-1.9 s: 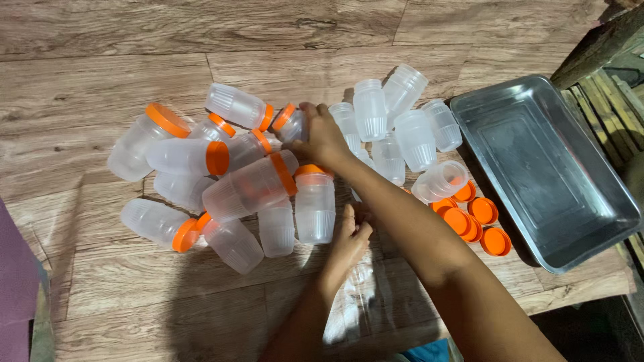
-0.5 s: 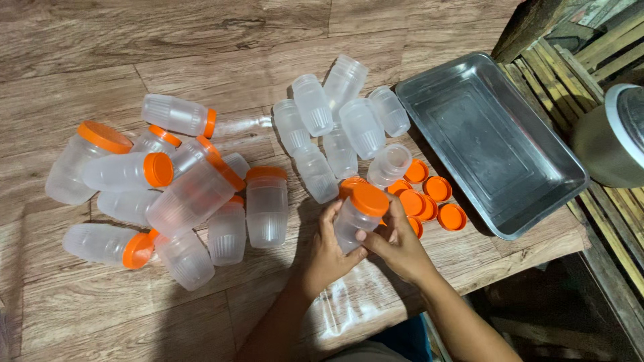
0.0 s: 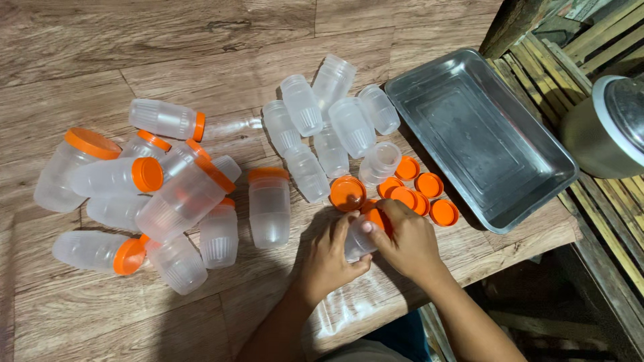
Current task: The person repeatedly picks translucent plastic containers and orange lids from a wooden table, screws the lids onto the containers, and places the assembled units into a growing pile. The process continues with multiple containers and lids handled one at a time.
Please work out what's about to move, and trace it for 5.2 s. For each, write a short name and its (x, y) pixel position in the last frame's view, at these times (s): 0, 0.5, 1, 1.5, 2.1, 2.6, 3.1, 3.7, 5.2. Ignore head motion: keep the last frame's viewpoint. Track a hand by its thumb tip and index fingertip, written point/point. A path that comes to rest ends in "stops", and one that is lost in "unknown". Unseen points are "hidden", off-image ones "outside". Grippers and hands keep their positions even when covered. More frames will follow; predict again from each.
translucent ribbed plastic container: (360, 239) (360, 243) (360, 240) (361, 241) (361, 240) (356, 239) (355, 242) (357, 249) (352, 267)
small orange screw lid: (377, 218) (377, 223) (377, 220) (380, 218) (378, 218) (374, 219) (375, 223) (375, 227) (376, 241)
left hand: (371, 257)/(354, 211) (371, 271)/(354, 219) (380, 262)/(348, 216) (371, 265)/(348, 219) (380, 269)/(347, 217) (377, 266)/(350, 213) (375, 262)/(348, 220) (367, 261)/(358, 231) (351, 267)/(367, 242)
right hand: (365, 224)/(377, 208) (362, 229)/(371, 213) (357, 227)/(375, 210) (364, 224)/(374, 212) (362, 223)/(371, 208) (363, 227)/(372, 204) (368, 234)/(369, 204) (364, 232)/(369, 218) (366, 252)/(367, 232)

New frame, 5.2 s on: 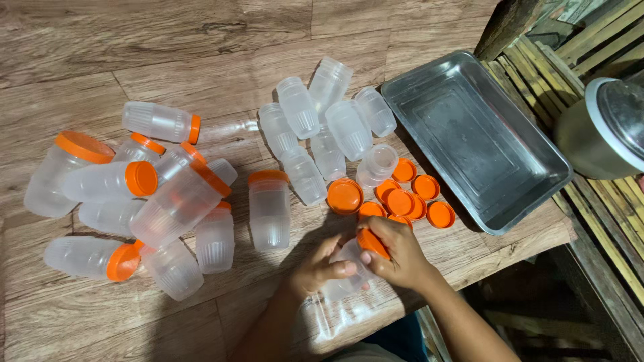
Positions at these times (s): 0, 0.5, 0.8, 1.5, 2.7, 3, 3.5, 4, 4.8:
translucent ribbed plastic container: (349, 269) (353, 261) (359, 257) (357, 267) (356, 237) (359, 238) (363, 242) (360, 240) (351, 234)
small orange screw lid: (373, 243) (375, 236) (377, 235) (380, 242) (435, 207) (430, 211) (422, 222) (423, 223) (427, 228)
left hand: (348, 270)/(364, 243) (362, 263)/(360, 234) (364, 277)/(357, 229) (367, 274)/(368, 234) (368, 261)/(354, 212) (370, 263)/(357, 214) (374, 269)/(364, 222) (373, 268)/(356, 214) (362, 251)/(345, 206)
right hand: (364, 254)/(364, 234) (361, 244)/(369, 223) (362, 249)/(368, 222) (367, 253)/(367, 226) (431, 207)/(434, 193) (414, 216)/(425, 195) (410, 222)/(419, 210) (411, 221)/(423, 207) (365, 255)/(376, 213)

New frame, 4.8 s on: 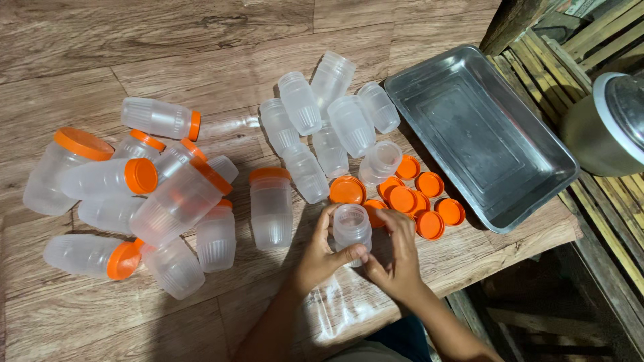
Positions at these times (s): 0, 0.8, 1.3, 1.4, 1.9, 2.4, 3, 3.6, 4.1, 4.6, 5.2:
translucent ribbed plastic container: (352, 233) (353, 233) (339, 173) (328, 166) (318, 142) (317, 147) (325, 148) stops
translucent ribbed plastic container: (156, 118) (156, 118) (156, 118) (156, 118) (156, 118) (156, 118) (156, 118) (156, 118) (156, 120) (190, 110) (311, 176)
small orange screw lid: (194, 126) (194, 126) (194, 126) (194, 126) (194, 126) (194, 126) (194, 126) (194, 126) (197, 124) (232, 103) (350, 161)
left hand: (363, 250)/(346, 205) (362, 254)/(343, 208) (354, 241)/(341, 214) (357, 241)/(349, 224) (353, 234)/(351, 226) (347, 228)/(348, 224) (344, 231)/(345, 228) (335, 223)/(340, 213) (330, 213)/(328, 198) (305, 208)/(319, 206) (291, 207)/(312, 201)
right hand: (367, 255)/(378, 212) (354, 260)/(368, 217) (335, 199)/(357, 158) (325, 189)/(348, 151) (306, 160)/(333, 132) (306, 171)/(320, 139) (278, 173)/(281, 154) (220, 139)/(218, 129) (186, 141)/(192, 115) (231, 123)/(235, 92) (348, 178)/(350, 148)

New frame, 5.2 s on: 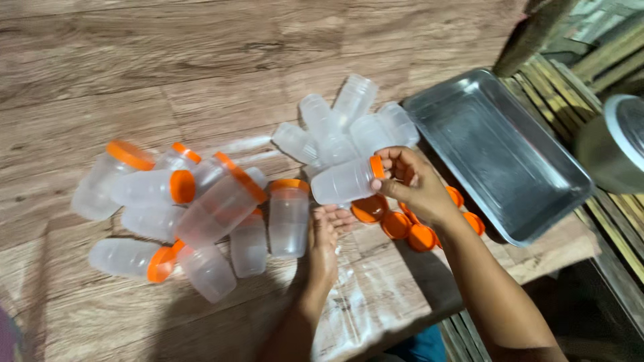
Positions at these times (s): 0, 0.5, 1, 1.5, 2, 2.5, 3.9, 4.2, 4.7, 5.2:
translucent ribbed plastic container: (342, 182) (398, 243) (404, 251) (414, 240) (406, 240) (395, 258) (387, 274) (397, 253) (401, 252) (396, 268)
small orange screw lid: (377, 169) (422, 226) (424, 235) (433, 226) (424, 223) (418, 233) (410, 243) (414, 234) (419, 235) (416, 244)
left hand: (316, 214)/(335, 208) (404, 266)/(382, 221) (413, 279)/(389, 226) (420, 263)/(403, 220) (407, 261)/(396, 218) (394, 268)/(377, 232) (394, 271)/(402, 235) (409, 277)/(392, 235) (414, 283)/(394, 229) (407, 279)/(401, 249)
right hand: (374, 186)/(376, 158) (417, 237)/(418, 216) (408, 235)/(420, 222) (422, 220)/(434, 225) (414, 221)/(422, 218) (408, 230)/(412, 235) (400, 244)/(405, 244) (402, 238)/(411, 232) (408, 238)/(414, 236) (405, 247)/(414, 244)

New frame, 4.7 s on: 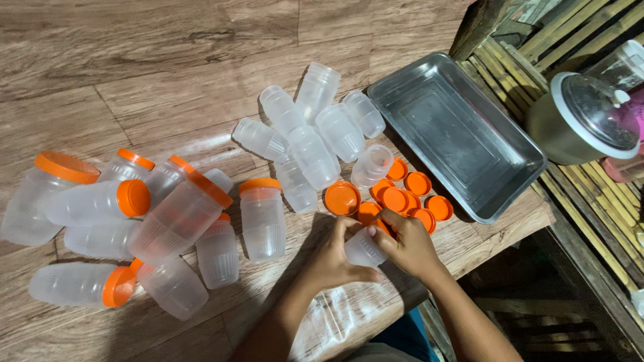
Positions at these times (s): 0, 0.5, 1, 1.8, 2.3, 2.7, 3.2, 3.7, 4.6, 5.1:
translucent ribbed plastic container: (364, 248) (360, 265) (367, 252) (367, 248) (366, 247) (368, 247) (369, 246) (366, 246) stops
left hand: (381, 276)/(358, 224) (374, 274)/(367, 243) (385, 284)/(357, 222) (382, 269)/(357, 223) (376, 267)/(361, 226) (384, 276)/(367, 227) (373, 267)/(366, 225) (372, 262)/(359, 222) stops

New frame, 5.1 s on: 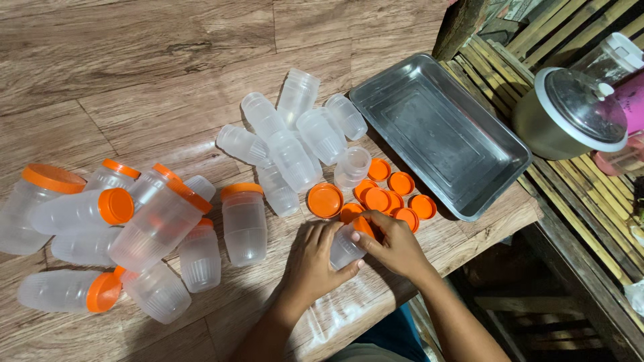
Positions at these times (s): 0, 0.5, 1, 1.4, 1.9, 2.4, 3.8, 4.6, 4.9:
translucent ribbed plastic container: (346, 246) (333, 234) (332, 232) (330, 228) (327, 227) (326, 224) (355, 105) (341, 113) (340, 114)
small orange screw lid: (363, 227) (374, 229) (377, 234) (391, 191) (390, 180) (387, 186) (376, 172) stops
left hand: (360, 264)/(339, 220) (343, 252)/(318, 210) (346, 248)/(317, 212) (345, 249)/(313, 209) (343, 246)/(310, 208) (342, 246)/(307, 208) (331, 237)/(328, 236) (334, 236)/(331, 230) (333, 238)/(330, 237)
right hand: (354, 237)/(360, 217) (365, 245)/(368, 219) (365, 252)/(375, 220) (377, 199)/(395, 179) (378, 185)/(398, 169) (373, 199)/(380, 182) (356, 128)/(366, 106) (352, 122)/(363, 112) (364, 124)/(373, 112)

